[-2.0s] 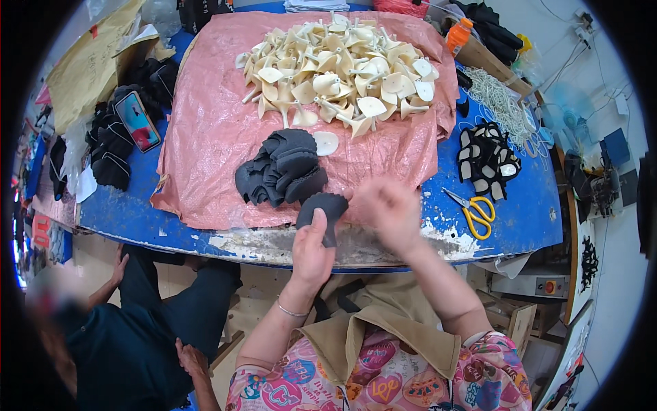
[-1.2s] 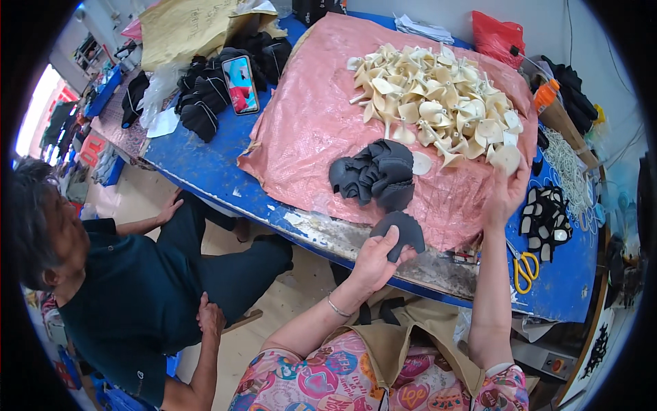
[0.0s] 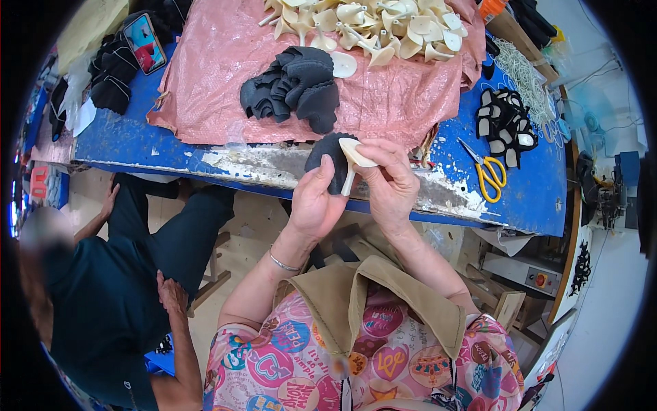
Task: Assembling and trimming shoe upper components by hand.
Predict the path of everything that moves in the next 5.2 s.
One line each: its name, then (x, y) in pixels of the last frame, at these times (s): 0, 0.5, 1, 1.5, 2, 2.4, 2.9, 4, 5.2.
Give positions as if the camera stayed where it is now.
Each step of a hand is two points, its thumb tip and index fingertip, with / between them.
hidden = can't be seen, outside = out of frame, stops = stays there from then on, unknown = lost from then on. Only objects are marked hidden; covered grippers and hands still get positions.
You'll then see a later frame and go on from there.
black fabric heel cover: (331, 157) (327, 157) (323, 153) (319, 163) (351, 198) (358, 200) (364, 238) (353, 195) (320, 195)
cream plastic shoe heel: (354, 158) (346, 159) (342, 157) (339, 167) (365, 215) (367, 215) (363, 226) (336, 187) (323, 188)
left hand: (319, 155)/(347, 142) (318, 157)/(344, 144) (317, 158)/(343, 145) (332, 181)/(345, 185) (349, 222)/(353, 220) (349, 225)/(347, 215) (349, 220)/(361, 248) (318, 195)/(318, 230) (329, 192)/(326, 166)
right hand: (357, 164)/(360, 149) (350, 167)/(353, 152) (347, 169)/(348, 155) (350, 194)/(346, 168) (360, 217)/(355, 196) (360, 211)/(350, 202) (362, 215)/(350, 205) (381, 189)/(380, 154) (348, 193)/(357, 187)

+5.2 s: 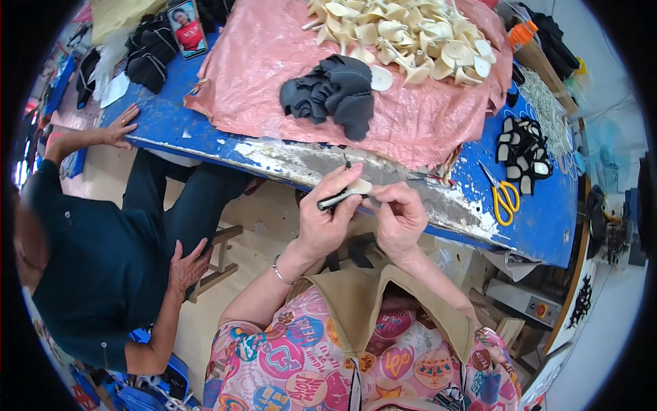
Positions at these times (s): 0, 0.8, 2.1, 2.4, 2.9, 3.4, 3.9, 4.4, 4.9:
black fabric heel cover: (347, 197) (327, 211) (348, 221) (343, 213) (332, 195) (344, 226) (364, 219) (366, 210) (375, 222)
cream plastic shoe heel: (353, 190) (337, 201) hidden (345, 230) (335, 212) (335, 229) (358, 222) (372, 217) (374, 224)
left hand: (355, 196)/(355, 170) (334, 201)/(339, 178) (344, 232)/(346, 236) (339, 210)/(348, 207) (320, 191)/(331, 183) (314, 196)/(318, 184) (330, 191)/(341, 186) (338, 195)/(344, 187) (352, 230)/(356, 218)
right hand: (373, 199)/(382, 194) (356, 204)/(361, 202) (341, 201)/(331, 201) (343, 195)/(328, 192) (328, 227)/(344, 203) (339, 225)/(342, 214) (367, 220)/(364, 212) (373, 225)/(382, 200) (379, 234)/(375, 215)

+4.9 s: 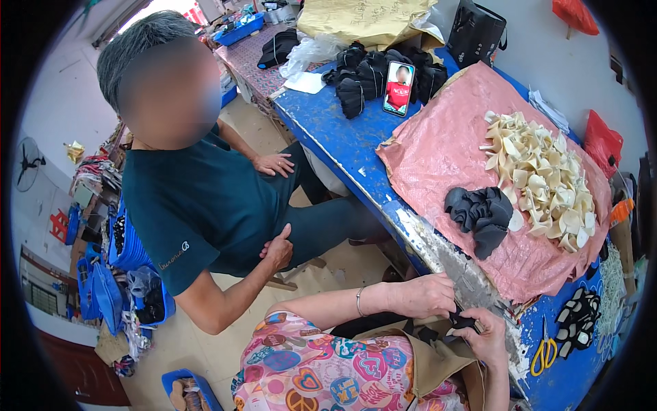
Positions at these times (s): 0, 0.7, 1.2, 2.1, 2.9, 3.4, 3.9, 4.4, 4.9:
black fabric heel cover: (461, 321) (459, 279) (465, 283) (473, 276) (450, 293) (444, 300) (436, 326) (450, 287) (459, 292)
cream plastic shoe heel: (460, 322) (456, 284) (462, 287) (470, 280) (450, 297) (443, 300) (440, 322) (447, 288) (460, 293)
left hand: (443, 318)/(452, 311) (448, 287)/(454, 281) (449, 281)/(459, 278) (448, 285)/(454, 275) (451, 298)/(455, 289) (454, 312)/(454, 305) (432, 347)/(446, 339) (455, 304)/(457, 290) (474, 302)/(481, 284)
right hand: (457, 331)/(464, 316) (498, 292)/(486, 283) (469, 294)/(465, 281) (473, 290)/(481, 273) (469, 297)/(475, 288) (485, 285)/(468, 285) (444, 302)/(422, 294) (471, 279)/(452, 273) (485, 281)/(468, 273)

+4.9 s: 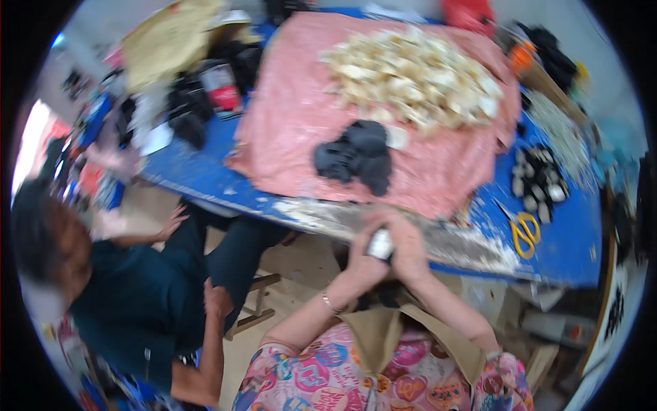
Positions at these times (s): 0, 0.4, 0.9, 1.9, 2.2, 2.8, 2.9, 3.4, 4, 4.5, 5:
black fabric heel cover: (379, 245) (412, 227) (415, 208) (415, 218) (411, 226) (433, 236) (481, 209) hidden hidden hidden hidden
cream plastic shoe heel: (381, 245) (413, 227) (417, 206) (418, 216) (413, 223) (437, 235) (484, 211) hidden hidden hidden hidden
left hand: (404, 242)/(400, 221) (404, 217)/(399, 230) (408, 204)/(409, 221) (404, 235)/(399, 232) (402, 247)/(404, 229) (420, 252)/(420, 245) (419, 246)/(417, 241) (363, 210)/(364, 201) (367, 185)/(365, 168) (381, 202)/(373, 175) (379, 202)/(372, 176)
right hand: (395, 221)/(375, 222) (421, 206)/(412, 212) (419, 200)/(411, 190) (430, 194)/(417, 196) (423, 200)/(412, 200) (451, 217)/(441, 213) (501, 198)/(490, 192) (549, 145)/(554, 138) (382, 176)/(392, 171) (388, 169)/(393, 168) (385, 169)/(390, 166)

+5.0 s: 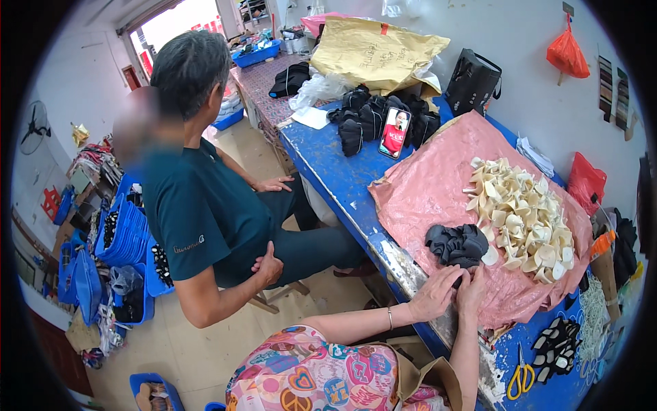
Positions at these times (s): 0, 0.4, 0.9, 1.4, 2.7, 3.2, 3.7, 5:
black fabric heel cover: hidden hidden (470, 270) (497, 277) (465, 293) (463, 292) (450, 286) (451, 297)
cream plastic shoe heel: (511, 264) (511, 264) (511, 264) (511, 264) (516, 267) (518, 296) (484, 315) (461, 308)
left hand: (449, 290)/(460, 268) (453, 295)/(463, 271) (454, 298)/(463, 269) (454, 299)/(464, 271) (464, 294)/(460, 306) (464, 294)/(460, 306) (444, 283)/(455, 278) (444, 294)/(462, 287)
right hand: (465, 271)/(470, 271) (465, 272)/(466, 276) (474, 275)/(482, 271) (499, 280)/(501, 278) (513, 269)/(521, 265) (526, 305)/(527, 282) (486, 317)/(490, 303) (458, 312)/(469, 303)

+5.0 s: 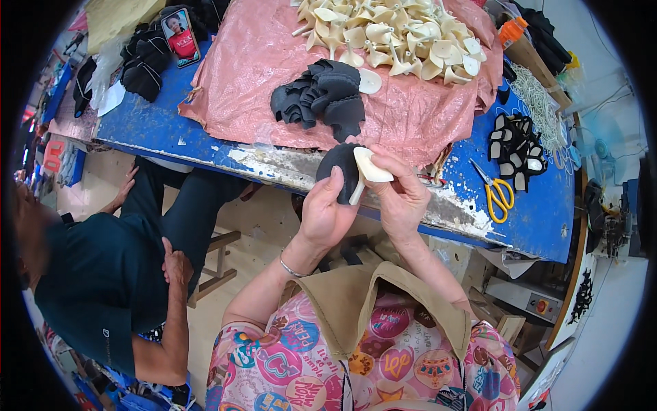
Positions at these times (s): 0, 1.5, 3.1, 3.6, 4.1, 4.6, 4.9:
black fabric heel cover: (340, 170) (331, 168) (369, 233) (369, 218) (370, 207) (359, 185) (348, 176)
cream plastic shoe heel: (368, 170) (353, 170) (369, 219) (369, 206) (360, 190) (349, 171) (351, 164)
left hand: (333, 166)/(351, 142) (338, 182)/(354, 171) (361, 213)/(360, 239) (351, 217)/(345, 242) (336, 193)/(339, 224) (355, 185)/(345, 150) (353, 175)/(345, 151)
right hand: (367, 175)/(373, 157) (358, 182)/(359, 163) (366, 203)/(364, 196) (377, 187)/(358, 182) (361, 204)/(370, 179) (362, 180)/(366, 159) (373, 177)/(376, 149)

